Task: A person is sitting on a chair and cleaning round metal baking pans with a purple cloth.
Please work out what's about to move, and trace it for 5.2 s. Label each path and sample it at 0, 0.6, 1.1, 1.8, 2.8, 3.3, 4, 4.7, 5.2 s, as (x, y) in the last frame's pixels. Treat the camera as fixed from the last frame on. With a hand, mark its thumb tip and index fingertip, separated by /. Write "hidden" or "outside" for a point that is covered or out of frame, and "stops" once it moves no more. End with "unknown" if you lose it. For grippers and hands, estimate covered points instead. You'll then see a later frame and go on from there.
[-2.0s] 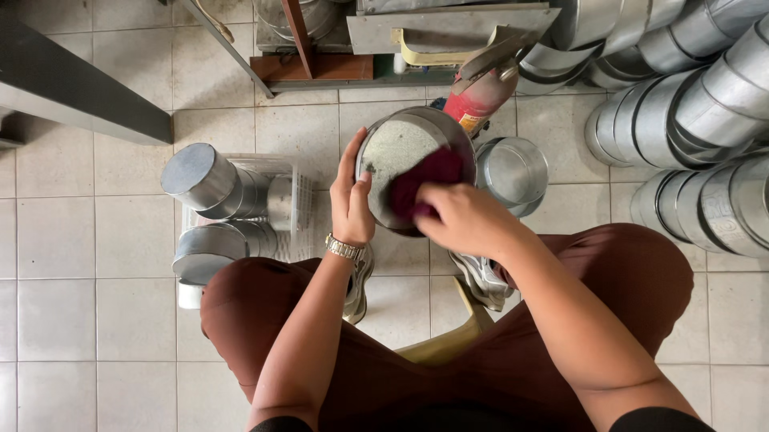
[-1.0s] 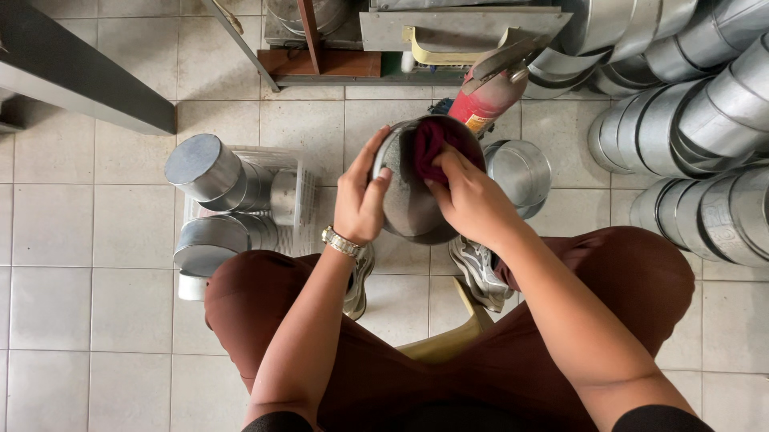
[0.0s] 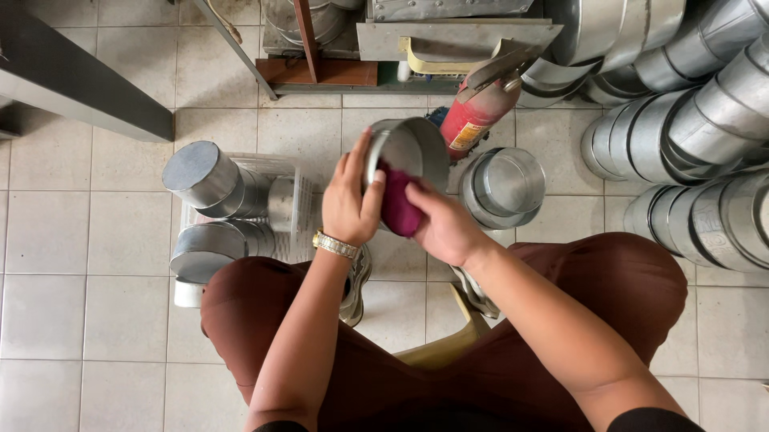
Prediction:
round metal baking pan: (406, 166) (405, 183) (391, 167) (400, 184) (399, 152) (405, 159) (411, 176) (410, 184) (412, 187)
purple cloth: (401, 202) (439, 179) (416, 195) (504, 119) (419, 167) (434, 160) (444, 157) (437, 167) (423, 159)
left hand: (380, 175)/(370, 127) (377, 170)/(373, 130) (340, 149)/(339, 131) (367, 154)/(365, 192) (340, 144)/(365, 148) (337, 143)/(370, 148) (359, 155)/(386, 172) (376, 173)/(389, 205) (373, 172)/(381, 206)
right hand: (407, 185)/(390, 178) (423, 218)/(427, 205) (400, 212)/(403, 203) (543, 108)/(542, 103) (399, 201)/(399, 160) (411, 200)/(401, 164) (408, 195)/(397, 160) (420, 208)/(403, 177) (426, 193)/(407, 165)

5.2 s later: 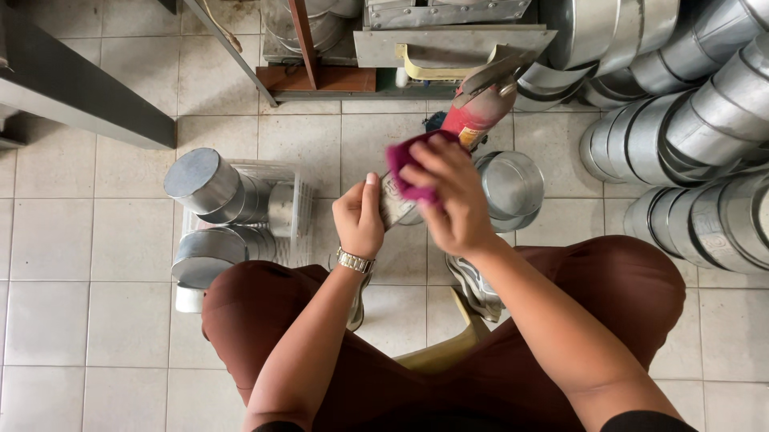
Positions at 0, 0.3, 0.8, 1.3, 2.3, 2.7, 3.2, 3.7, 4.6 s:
round metal baking pan: (408, 192) (408, 180) (423, 172) (399, 195) (386, 175) (391, 185) (394, 185) (404, 164) (393, 163)
purple cloth: (418, 164) (457, 184) (479, 180) (419, 165) (406, 165) (405, 166) (418, 155) (455, 187) (422, 151)
left hand: (370, 177)/(378, 211) (341, 180)/(353, 208) (335, 166)/(359, 169) (379, 168)/(378, 196) (332, 165)/(345, 198) (344, 170)/(355, 203) (354, 171)/(355, 204) (328, 157)/(354, 161) (329, 155)/(362, 164)
right hand: (421, 198)/(402, 171) (465, 150)/(449, 151) (486, 146)/(479, 147) (407, 200)/(394, 167) (406, 229)/(384, 188) (394, 236)/(372, 197) (422, 198)/(402, 171) (481, 151)/(464, 140) (411, 195)/(402, 161)

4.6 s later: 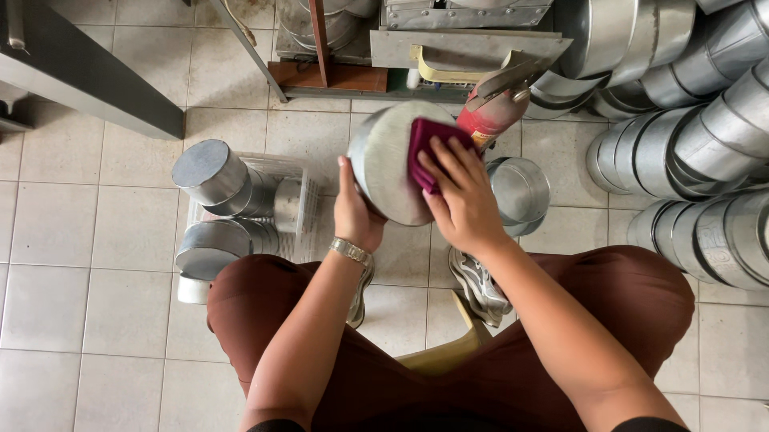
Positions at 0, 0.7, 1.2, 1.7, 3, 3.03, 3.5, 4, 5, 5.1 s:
round metal baking pan: (406, 162) (377, 142) (221, 201) (269, 250) hidden hidden hidden hidden hidden hidden
purple cloth: (436, 151) (407, 185) (443, 192) (440, 198) (589, 131) (592, 131) (580, 133) (550, 148) (439, 171) (427, 192)
round metal baking pan with dark stains: (410, 200) (410, 200) (410, 200) (410, 200) (410, 200) (410, 200) (410, 200) (410, 194) (419, 164) (411, 154)
left hand: (343, 151)/(374, 162) (318, 150)/(342, 175) (243, 231)/(201, 209) (285, 263)/(253, 248) (356, 166)/(353, 155) (360, 161)/(358, 149) (410, 225)/(407, 219) (413, 221)/(415, 222) (364, 161)/(383, 167) (346, 153)/(367, 157)
right hand: (423, 195)/(415, 160) (407, 224)/(391, 196) (459, 174)/(452, 174) (458, 179)/(452, 186) (636, 107)/(625, 79) (638, 105)/(625, 80) (623, 108)/(616, 96) (593, 119)/(583, 104) (427, 202)/(426, 159) (414, 227)/(401, 190)

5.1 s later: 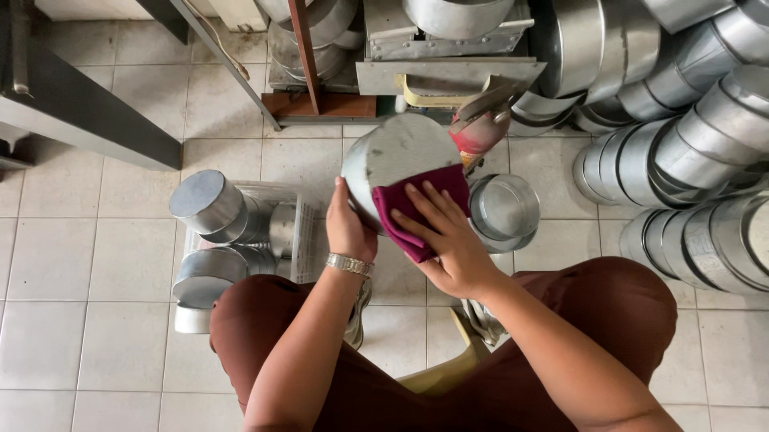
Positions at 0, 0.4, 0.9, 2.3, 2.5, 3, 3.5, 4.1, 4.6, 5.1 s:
purple cloth: (419, 208) (433, 214) (437, 198) (426, 196) (438, 181) (428, 194) (428, 185) (447, 184) (426, 205) (438, 217)
round metal baking pan with dark stains: (402, 173) (409, 180) (413, 188) (406, 179) (413, 188) (407, 182) (404, 184) (411, 190) (430, 201) (437, 209)
left hand: (342, 174)/(362, 177) (343, 174)/(374, 188) (349, 174)/(374, 194) (337, 169)/(366, 186) (344, 171)/(373, 188) (345, 175)/(374, 189) (346, 176)/(376, 195) (352, 181)/(379, 203) (373, 197)/(396, 214) (384, 199)/(404, 220)
right hand: (409, 242)/(395, 207) (412, 251)/(398, 213) (427, 234)/(413, 205) (410, 244)/(395, 212) (418, 229)/(410, 183) (437, 207)/(426, 196) (417, 225)/(413, 199) (446, 202)/(442, 174) (441, 191)/(444, 173) (441, 189)/(450, 184)

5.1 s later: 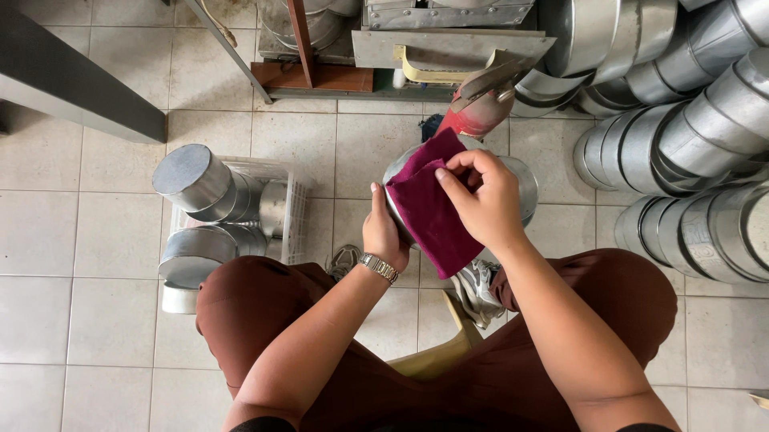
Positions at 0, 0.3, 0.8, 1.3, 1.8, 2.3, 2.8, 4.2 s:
purple cloth: (436, 202) (438, 201) (436, 201) (438, 178) (435, 178) (456, 170) (426, 187) (460, 177)
round metal baking pan with dark stains: (435, 192) (432, 192) (432, 193) (427, 182) (425, 183) (417, 181) (422, 181) (422, 194)
left hand: (379, 181)/(399, 203) (377, 180)/(398, 200) (374, 183)/(395, 199) (363, 175)/(387, 189) (363, 175)/(385, 190) (357, 171)/(383, 191) (359, 172)/(384, 194) (357, 181)/(383, 208)
right hand: (440, 171)/(450, 166) (456, 160)/(463, 159) (444, 164)/(448, 160) (433, 201)/(410, 173) (445, 196)/(425, 154) (430, 195)/(442, 139) (411, 211)/(427, 157) (437, 205)/(462, 138)

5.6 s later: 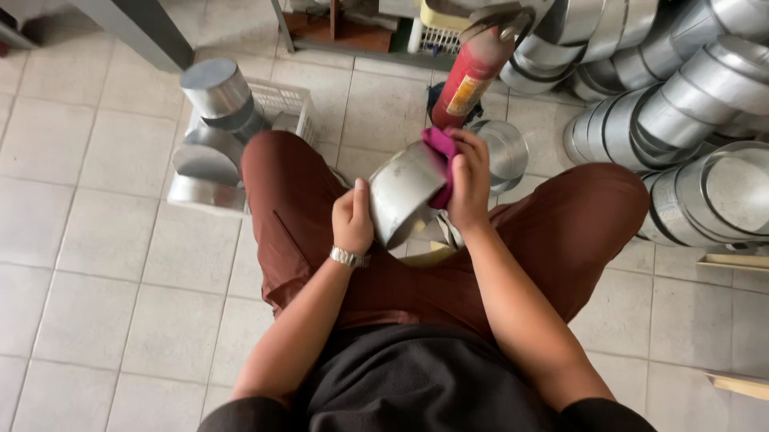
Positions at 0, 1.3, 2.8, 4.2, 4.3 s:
purple cloth: (442, 162) (450, 204) (456, 196) (417, 225) (434, 209)
round metal baking pan with dark stains: (407, 193) (396, 181) (408, 206) (392, 212) (394, 206)
left hand: (362, 186)/(374, 211) (327, 163)/(357, 165) (352, 173)/(363, 189) (381, 183)/(370, 200) (366, 177)/(359, 199)
right hand: (456, 156)/(442, 148) (442, 141)/(424, 147) (448, 154)/(458, 186) (407, 193)/(426, 208) (428, 177)/(439, 199)

